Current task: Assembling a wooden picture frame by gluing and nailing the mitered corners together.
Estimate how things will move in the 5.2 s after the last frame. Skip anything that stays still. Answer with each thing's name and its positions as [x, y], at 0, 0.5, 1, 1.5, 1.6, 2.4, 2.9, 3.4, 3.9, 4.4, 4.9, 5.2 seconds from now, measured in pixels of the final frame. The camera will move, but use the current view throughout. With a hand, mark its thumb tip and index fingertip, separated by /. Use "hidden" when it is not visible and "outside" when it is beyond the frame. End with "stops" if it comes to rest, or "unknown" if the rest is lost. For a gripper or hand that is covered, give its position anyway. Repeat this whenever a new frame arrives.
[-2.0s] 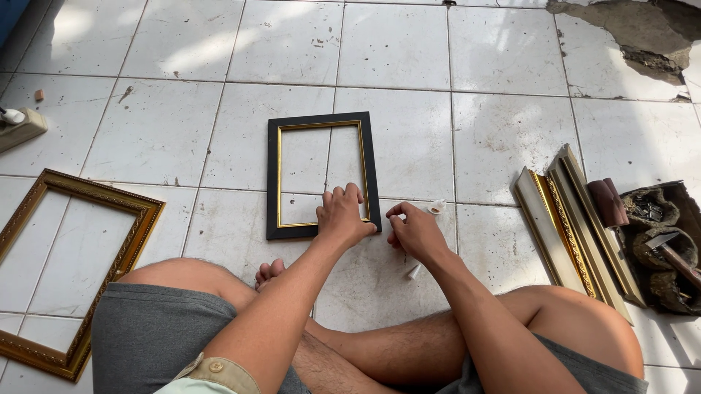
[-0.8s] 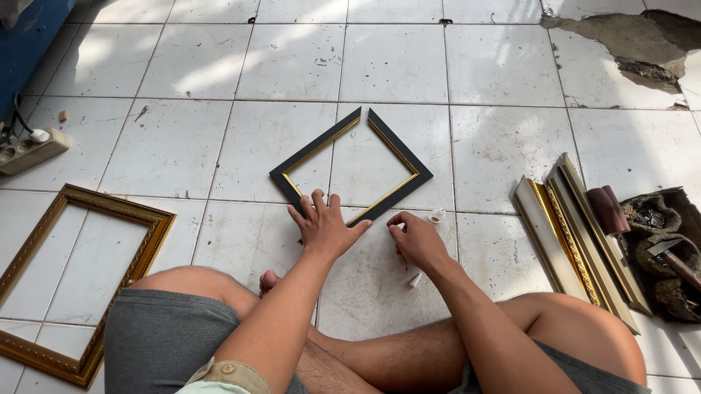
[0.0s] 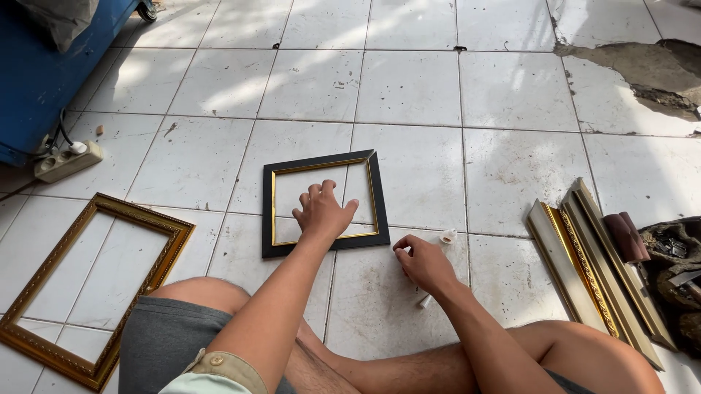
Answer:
black picture frame with gold trim: [324, 204] [327, 202] [337, 221] [338, 213] stops
left hand: [353, 203]/[334, 188] [388, 176]/[353, 148] [396, 252]/[402, 205] [378, 273]/[396, 229] [390, 279]/[392, 238] [382, 273]/[374, 244] [382, 263]/[381, 249] [382, 262]/[381, 250] [380, 261]/[379, 249] [381, 261]/[380, 248] [382, 260]/[395, 236] [386, 259]/[398, 240]
right hand: [398, 254]/[396, 252] [399, 245]/[397, 252] [404, 240]/[401, 240] [407, 257]/[409, 276] [405, 261]/[410, 280] [411, 252]/[408, 248] [408, 249]/[400, 245] [409, 251]/[399, 245] [408, 250]/[398, 244] [410, 253]/[399, 244] [413, 255]/[400, 245] [418, 260]/[405, 257]

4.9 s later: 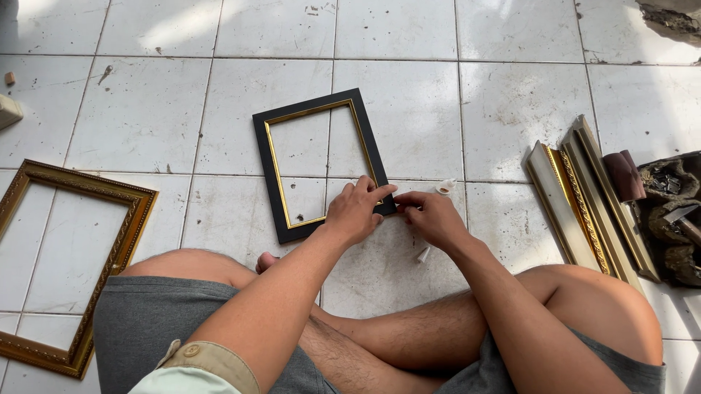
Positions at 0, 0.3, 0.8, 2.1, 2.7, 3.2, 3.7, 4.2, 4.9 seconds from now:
small white glue bottle: [445, 187] [445, 187] [445, 187] [445, 187] [444, 185] [410, 208] stops
right hand: [410, 210]/[395, 200] [416, 215]/[401, 213] [413, 217]/[399, 217] [498, 165]/[492, 164] [438, 189]/[440, 180] [411, 218]/[408, 205] [419, 222]/[421, 211] stops

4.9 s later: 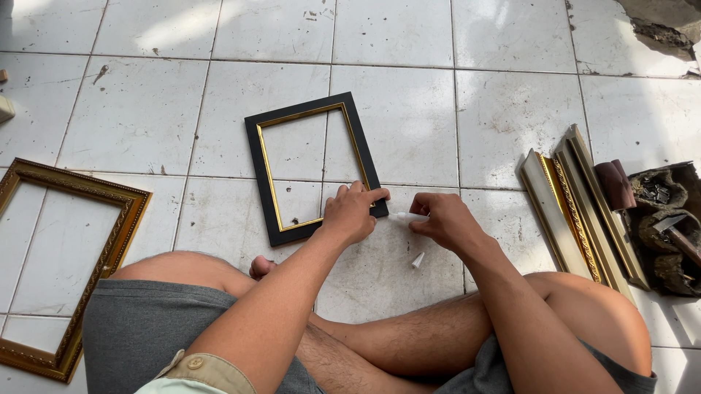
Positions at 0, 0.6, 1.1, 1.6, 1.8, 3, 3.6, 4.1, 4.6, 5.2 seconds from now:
small white glue bottle: [407, 219] [408, 218] [408, 217] [410, 216] [431, 193] stops
right hand: [409, 228]/[415, 219] [412, 227]/[416, 221] [413, 225]/[417, 221] [414, 224]/[417, 219] [426, 200]/[428, 189] [358, 280]/[385, 278] [358, 277]/[386, 280] [356, 275]/[384, 276] [348, 273]/[380, 274] [347, 274]/[378, 275]

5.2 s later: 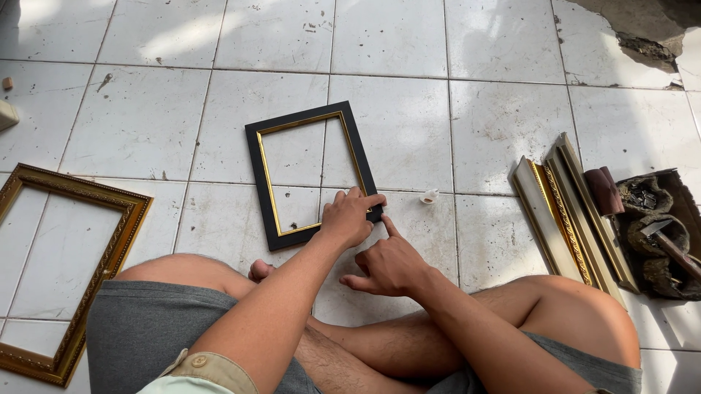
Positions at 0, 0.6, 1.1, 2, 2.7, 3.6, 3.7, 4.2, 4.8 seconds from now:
left hand: [369, 224]/[384, 201] [369, 224]/[384, 200] [359, 214]/[378, 198] [374, 223]/[385, 206] [381, 223]/[383, 216] [383, 231]/[380, 215] [384, 227]/[381, 216] [384, 230]/[382, 215] [350, 239]/[355, 200]
right hand: [344, 277]/[374, 278] [345, 276]/[374, 277] [348, 267]/[376, 269] [359, 254]/[383, 266] [359, 267]/[383, 272] [358, 265]/[382, 272] [358, 265]/[382, 272] [359, 265]/[382, 272] [371, 250]/[391, 259]

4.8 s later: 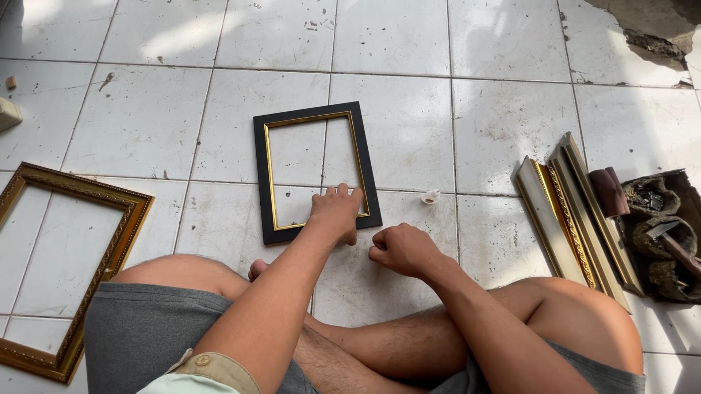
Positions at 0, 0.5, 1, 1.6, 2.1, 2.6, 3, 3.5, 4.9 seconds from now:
black picture frame with gold trim: [315, 172] [328, 154] [332, 149] [336, 170] [345, 159] [438, 64] [534, 166] [463, 192] [399, 203]
left hand: [350, 238]/[355, 200] [345, 208]/[360, 208] [343, 201]/[362, 194] [387, 235]/[368, 236] [341, 207]/[327, 205] [353, 173]/[344, 151] [377, 204]/[394, 130] [379, 203]/[386, 174] [366, 212]/[371, 188]
right hand: [372, 249]/[391, 259] [389, 221]/[399, 236] [399, 198]/[391, 208] [395, 197]/[384, 216] [388, 203]/[380, 211] [388, 198]/[385, 188] [393, 201]/[399, 179] [383, 206]/[386, 183] [430, 208]/[430, 189]

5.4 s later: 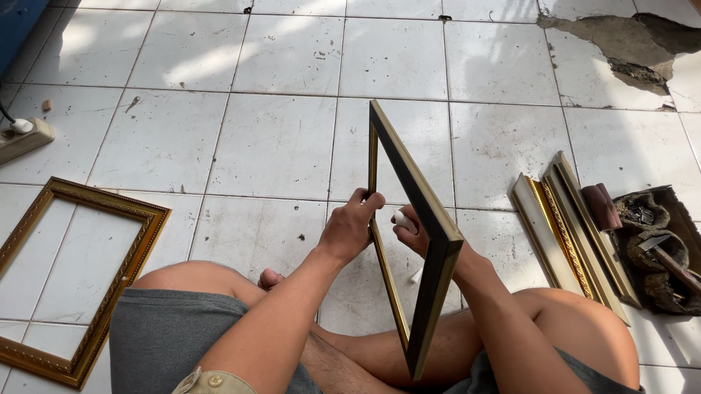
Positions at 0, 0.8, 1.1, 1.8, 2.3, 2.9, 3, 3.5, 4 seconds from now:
black picture frame with gold trim: [405, 224] [434, 242] [433, 243] [433, 243] [432, 243] [416, 219] [417, 217] [403, 197] [425, 170]
small white glue bottle: [402, 221] [397, 229] [397, 230] [398, 228] [397, 228] [412, 216] [414, 214] [413, 220] hidden
left hand: [363, 220]/[380, 209] [363, 219]/[386, 209] [362, 219]/[387, 209] [362, 219]/[386, 210] [362, 220]/[386, 211] [361, 219]/[377, 207] [362, 219]/[376, 206] [363, 229]/[371, 204] [373, 237]/[375, 205]
right hand: [397, 229]/[400, 223] [395, 237]/[392, 230] [395, 237]/[391, 230] [393, 236]/[390, 231] [394, 237]/[391, 231] [409, 216]/[404, 210] [410, 216]/[407, 207] [440, 232]/[448, 214] [393, 264]/[403, 223]

